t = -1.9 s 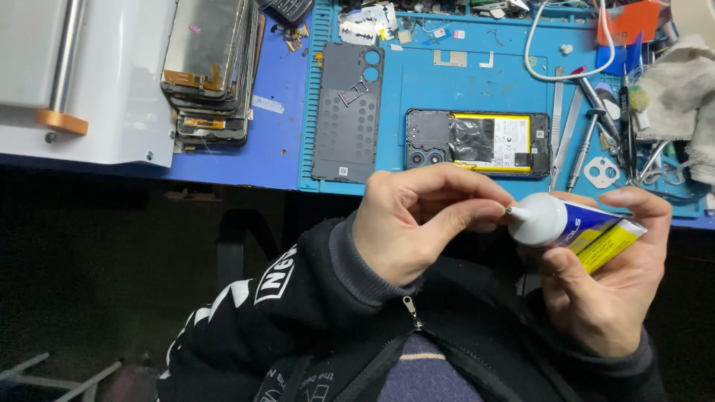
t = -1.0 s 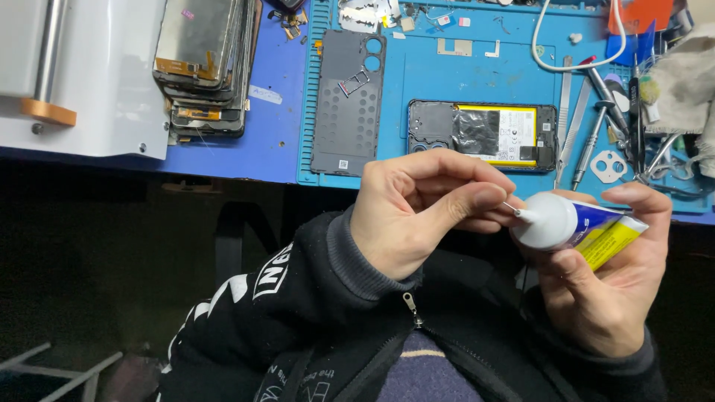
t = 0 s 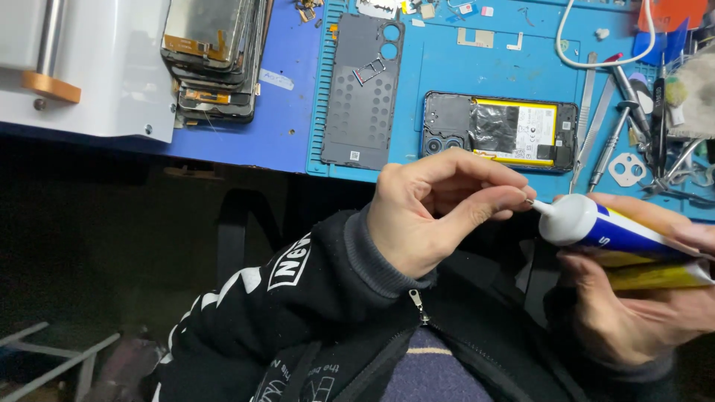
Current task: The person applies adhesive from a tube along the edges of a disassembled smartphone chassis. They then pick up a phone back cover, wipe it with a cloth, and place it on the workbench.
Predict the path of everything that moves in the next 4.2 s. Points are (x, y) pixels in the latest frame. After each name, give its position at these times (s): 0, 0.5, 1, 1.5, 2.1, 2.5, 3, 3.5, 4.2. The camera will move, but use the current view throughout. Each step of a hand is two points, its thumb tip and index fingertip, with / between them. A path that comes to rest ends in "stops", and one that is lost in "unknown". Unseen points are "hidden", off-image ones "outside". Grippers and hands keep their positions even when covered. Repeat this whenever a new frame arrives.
blue and yellow adhesive tube: (620, 237) (625, 235) (592, 232) (592, 232) (593, 233) (591, 233) (609, 253) (601, 235) (516, 245)
small white pin cap: (526, 200) (522, 204) (530, 207) (534, 209) (532, 212) (531, 212) (531, 225) (526, 217) (452, 239)
left hand: (504, 193)/(511, 187) (504, 199)/(513, 195) (507, 199)/(515, 201) (512, 204)/(520, 204) (512, 206)/(517, 208) (510, 207)/(516, 207) (512, 221)/(514, 213) (470, 254)/(486, 251) (427, 246)/(435, 227)
right hand: (569, 245)/(601, 225) (597, 264)/(672, 223) (587, 259)/(628, 209) (586, 258)/(627, 212) (585, 259)/(626, 213) (584, 260)/(625, 214) (559, 252)/(601, 225) (577, 254)/(637, 230) (494, 264)/(547, 223)

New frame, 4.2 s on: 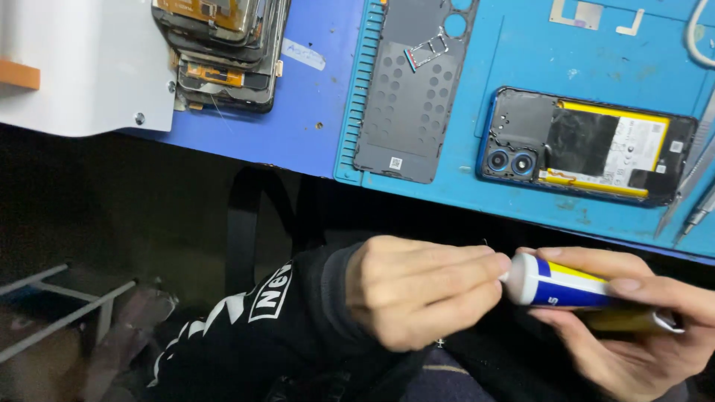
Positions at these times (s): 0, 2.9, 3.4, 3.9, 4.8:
SIM card tray: (427, 51) (427, 51) (427, 51) (427, 51) (445, 49)

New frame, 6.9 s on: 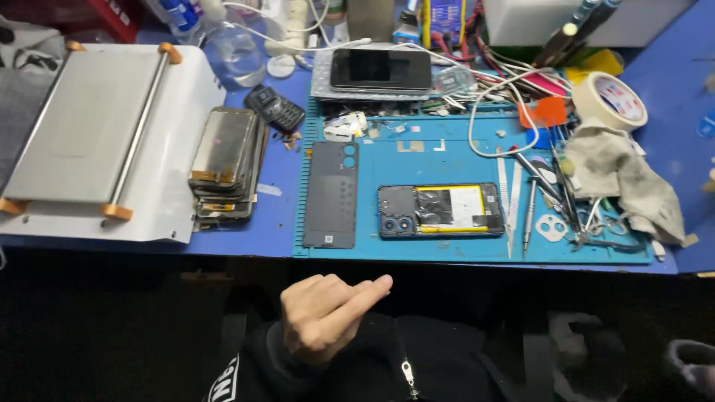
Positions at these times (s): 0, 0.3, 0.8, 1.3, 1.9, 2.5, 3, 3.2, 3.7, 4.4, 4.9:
open smartphone chassis: (439, 210) (439, 210) (439, 210) (425, 235) (391, 237) (327, 213) (318, 221) stops
dark gray phone back cover: (332, 194) (332, 194) (332, 194) (314, 208) (259, 213) (205, 232) (263, 248) (372, 255) (464, 239) (453, 240) (455, 240)
left hand: (363, 289)/(382, 277) (277, 253)/(236, 199) (338, 257)/(268, 188) (313, 257)/(279, 194) (226, 243)/(196, 198) (190, 297)/(169, 289) (245, 315)/(213, 305) (334, 306)/(308, 269) (399, 313)/(385, 278) (427, 286)/(427, 295) (428, 283)/(425, 288)

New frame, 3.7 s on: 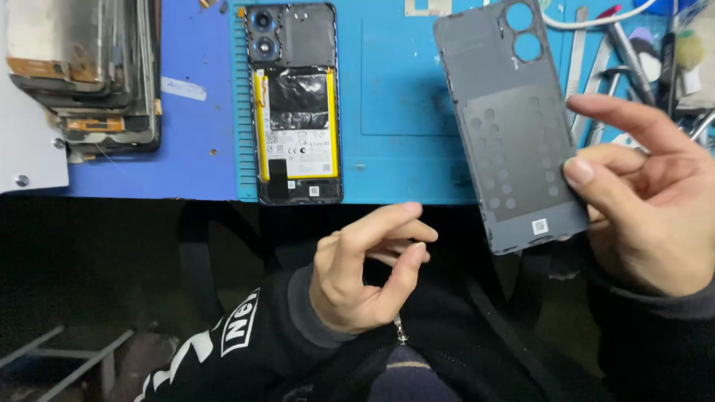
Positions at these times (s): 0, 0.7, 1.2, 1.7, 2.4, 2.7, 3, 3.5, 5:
dark gray phone back cover: (511, 125) (504, 132) (509, 132) (522, 141) (541, 119) (508, 124) (480, 151) (462, 169) (446, 105)
off-white cloth: (697, 67) (697, 67) (697, 67) (697, 67) (697, 67) (697, 67) (697, 67) (697, 67) outside
left hand: (423, 248)/(404, 203) (465, 210)/(460, 218) (472, 208)/(464, 215) (470, 221)/(457, 235) (469, 264)/(462, 248) (482, 242)/(483, 255) (474, 242)/(471, 265) (480, 253)/(486, 270) outside/(502, 188)
right hand: (565, 169)/(574, 106) (560, 183)/(585, 122) (580, 176)/(624, 121) (595, 187)/(643, 157) (597, 175)/(648, 143) (580, 176)/(644, 145) (560, 175)/(598, 139) (552, 203)/(536, 185) outside

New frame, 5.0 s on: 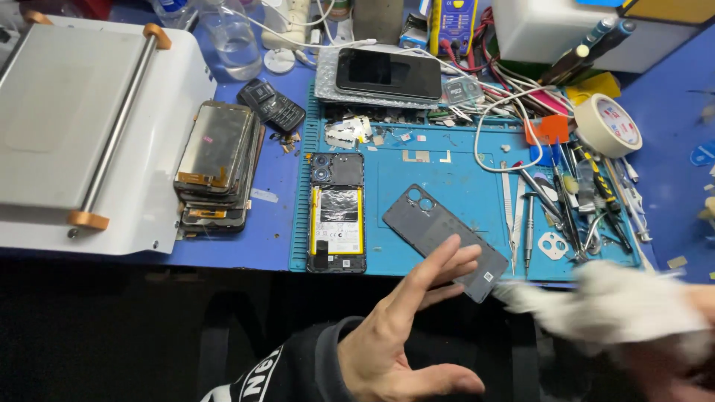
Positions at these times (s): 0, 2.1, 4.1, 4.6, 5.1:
off-white cloth: (614, 307) (145, 398) (119, 401) (169, 389) (524, 371)
clear spray bottle: (234, 42) (373, 373) hidden (212, 45) (212, 45)
left hand: (481, 375)/(457, 248) (161, 349)/(192, 365) (92, 379)/(160, 351) (155, 361)/(229, 336) (441, 321)/(449, 315)
right hand: (646, 349)/(620, 305) outside/(293, 373) unknown

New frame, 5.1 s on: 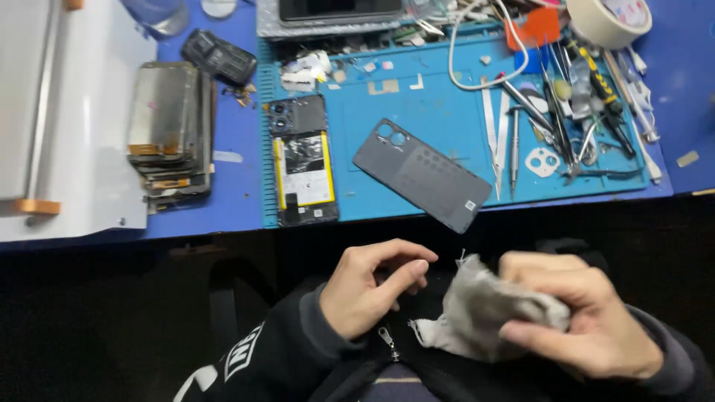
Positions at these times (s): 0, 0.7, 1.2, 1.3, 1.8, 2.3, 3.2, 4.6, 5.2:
dark gray phone back cover: (422, 175) (424, 212) (432, 197) (439, 174) (421, 164) (386, 157) (416, 161) (412, 164) (415, 187)
off-white cloth: (492, 313) (523, 239) (512, 241) (512, 231) (503, 222) (540, 247) (493, 227) (485, 240) (487, 237)
left hand: (422, 269)/(433, 263) (449, 249)/(471, 279) (443, 213)/(447, 194) (444, 192)/(451, 183) (424, 170)/(431, 165) (407, 165)/(413, 161) (430, 175)/(431, 164) (429, 174)/(428, 162) (429, 169)/(435, 161)
right hand: (504, 343)/(515, 326) (520, 227)/(518, 221) (492, 240)/(499, 231) (495, 235)/(502, 230) (503, 217)/(495, 204) (550, 214)/(541, 229) (484, 231)/(490, 211) (476, 224)/(478, 214) (478, 224)/(480, 216)

